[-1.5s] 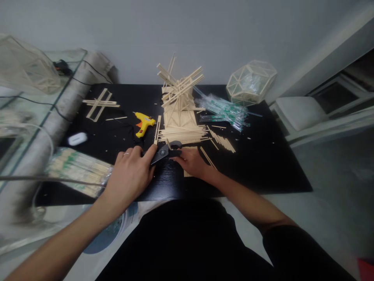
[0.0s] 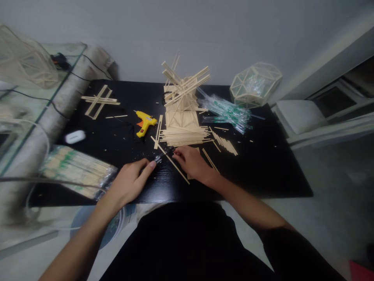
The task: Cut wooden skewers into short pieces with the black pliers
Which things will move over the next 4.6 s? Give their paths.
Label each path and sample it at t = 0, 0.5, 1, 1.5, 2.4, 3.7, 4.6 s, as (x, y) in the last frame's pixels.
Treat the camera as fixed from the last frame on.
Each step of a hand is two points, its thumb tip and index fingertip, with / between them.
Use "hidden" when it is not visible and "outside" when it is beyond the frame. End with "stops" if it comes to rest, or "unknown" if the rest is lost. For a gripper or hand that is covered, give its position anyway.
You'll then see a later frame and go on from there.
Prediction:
black pliers: (154, 161) (169, 161) (176, 160) (177, 165) (179, 169) (169, 161) (151, 153)
wooden skewer: (170, 160) (180, 159) (186, 160) (188, 164) (194, 171) (198, 165) (222, 160)
short wooden stick: (173, 155) (181, 157) stops
left hand: (155, 162)/(150, 175) (166, 167)/(161, 177) (172, 166)/(166, 176) (173, 172)/(169, 175) (176, 174)/(168, 178) (172, 166)/(159, 175) (163, 160)/(160, 165)
right hand: (174, 156)/(173, 157) (181, 162)/(179, 166) (187, 160)/(183, 165) (188, 163)/(188, 174) (190, 170)/(187, 166) (191, 157)/(193, 161) (218, 148)/(218, 144)

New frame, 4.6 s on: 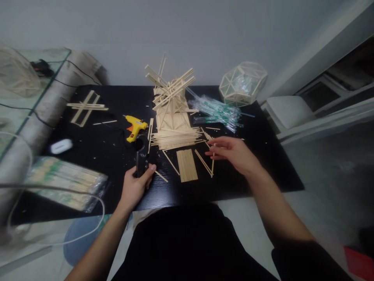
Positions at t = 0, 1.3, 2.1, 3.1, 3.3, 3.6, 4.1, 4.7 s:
short wooden stick: (171, 162) (171, 162) (171, 162) (171, 162) (171, 162) (171, 162) (162, 161) (197, 157)
small skewer offcut: (161, 176) (158, 176) (220, 147) (216, 137) stops
right hand: (208, 149)/(208, 145) (160, 183)/(160, 177) (220, 149)/(220, 149) (214, 146)/(212, 145) (212, 145)/(211, 146) (207, 146)/(207, 147) (167, 170)/(168, 168) (201, 164)/(203, 168)

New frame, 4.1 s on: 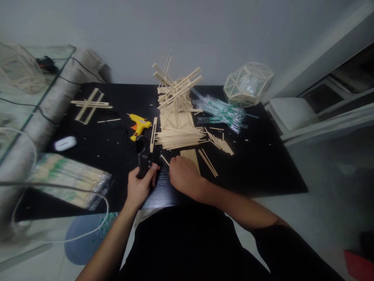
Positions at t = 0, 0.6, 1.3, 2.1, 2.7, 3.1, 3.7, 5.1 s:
black pliers: (143, 157) (145, 157) (144, 156) (144, 157) (144, 158) (169, 164) (175, 166) (174, 167)
short wooden stick: (166, 161) (201, 157) (205, 163) stops
long wooden skewer: hidden hidden hidden (192, 143) (214, 167) (191, 157) (191, 159) (188, 160)
left hand: (157, 165)/(157, 170) (157, 165)/(158, 170) (157, 165)/(157, 170) (157, 164)/(157, 170) (156, 166)/(158, 170) (168, 173)/(169, 167) (172, 176)/(172, 169) (171, 176)/(167, 176)
right hand: (170, 169)/(171, 167) (205, 164)/(206, 168) (207, 151)/(207, 152) (206, 141)/(204, 144) (224, 140)/(221, 145) (188, 163)/(187, 164) (188, 163)/(190, 170) (186, 162)/(192, 175)

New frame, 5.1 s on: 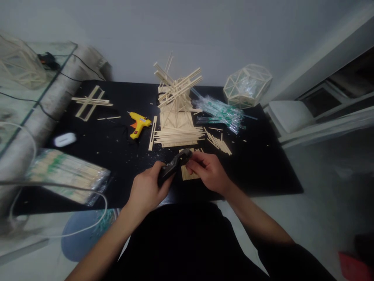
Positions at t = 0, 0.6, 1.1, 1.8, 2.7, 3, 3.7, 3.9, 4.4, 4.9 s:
black pliers: (173, 165) (174, 164) (173, 162) (170, 162) (165, 158) (165, 157) (126, 146) (124, 145) (117, 142) (154, 132)
short wooden stick: (204, 162) (204, 162) (204, 162) (204, 162) (204, 162) (204, 162) (204, 162) (204, 162) (203, 154) (167, 159)
long wooden skewer: (187, 158) (186, 161) (185, 156) (185, 157) (202, 178) (192, 187) (171, 163) (169, 164) (160, 162) (164, 149)
left hand: (170, 174)/(166, 174) (170, 174)/(165, 177) (169, 171)/(161, 181) (170, 167)/(158, 182) (162, 160)/(163, 175) (170, 168)/(165, 175) (151, 154)/(149, 156) (149, 152)/(146, 155) (144, 150)/(141, 156) (162, 143)/(158, 144)
right hand: (185, 160)/(191, 173) (185, 160)/(185, 171) (182, 160)/(184, 170) (181, 159)/(181, 161) (185, 157)/(180, 154) (190, 154)/(190, 152) (206, 158)/(210, 156) (206, 161)/(207, 157) (202, 154)/(199, 155) (162, 160)/(160, 156)

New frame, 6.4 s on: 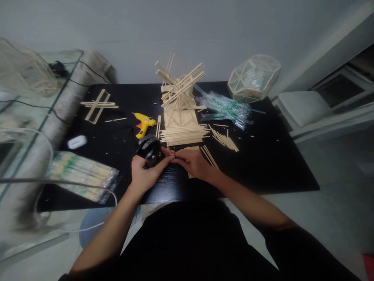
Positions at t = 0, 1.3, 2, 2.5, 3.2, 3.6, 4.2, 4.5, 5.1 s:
black pliers: (151, 151) (148, 147) (147, 152) (157, 160) (162, 158) (161, 160) (148, 158) (150, 161) (162, 165)
long wooden skewer: (172, 153) (171, 150) (171, 152) (169, 151) (168, 151) (167, 152) (152, 148) (160, 160) (176, 162)
left hand: (172, 157)/(169, 156) (175, 157)/(169, 155) (165, 160)/(160, 157) (150, 170)/(149, 156) (152, 170)/(154, 151) (140, 170)/(148, 161) (135, 167)/(139, 155) (149, 168)/(146, 161) (161, 171)/(159, 177)
right hand: (172, 161)/(169, 160) (172, 161)/(169, 161) (170, 161)/(165, 160) (171, 160)/(167, 160) (172, 160)/(168, 159) (171, 160)/(173, 165) (169, 160)/(168, 159) (174, 160)/(171, 154) (176, 156)/(176, 164)

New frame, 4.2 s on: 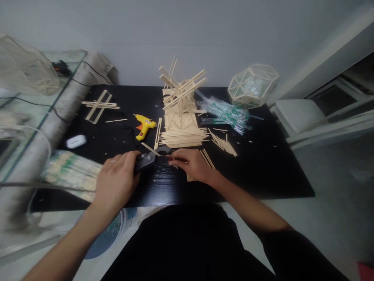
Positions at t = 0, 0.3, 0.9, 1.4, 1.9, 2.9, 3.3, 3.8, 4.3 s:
black pliers: (147, 159) (149, 163) (161, 167) (170, 165) (174, 169) (179, 178) (179, 177) (161, 156) (163, 153)
short wooden stick: (169, 156) (171, 156) (174, 158) (177, 160) stops
long wooden skewer: (152, 150) (160, 162) (175, 164) (179, 161) (183, 166) (194, 177) (194, 174) (191, 180) (192, 189)
left hand: (134, 169)/(139, 156) (148, 169)/(146, 162) (160, 173)/(157, 179) (170, 172)/(164, 179) (173, 177)/(169, 179) (180, 182)/(169, 186) (181, 180)/(166, 186) (172, 167)/(168, 170) (176, 165)/(173, 168)
right hand: (169, 162)/(167, 161) (173, 162)/(170, 156) (176, 159)/(175, 166) (182, 163)/(179, 168) (185, 167)/(185, 177) (184, 165)/(183, 170) (185, 164)/(186, 167) (181, 175)/(184, 176) (183, 182)/(184, 182)

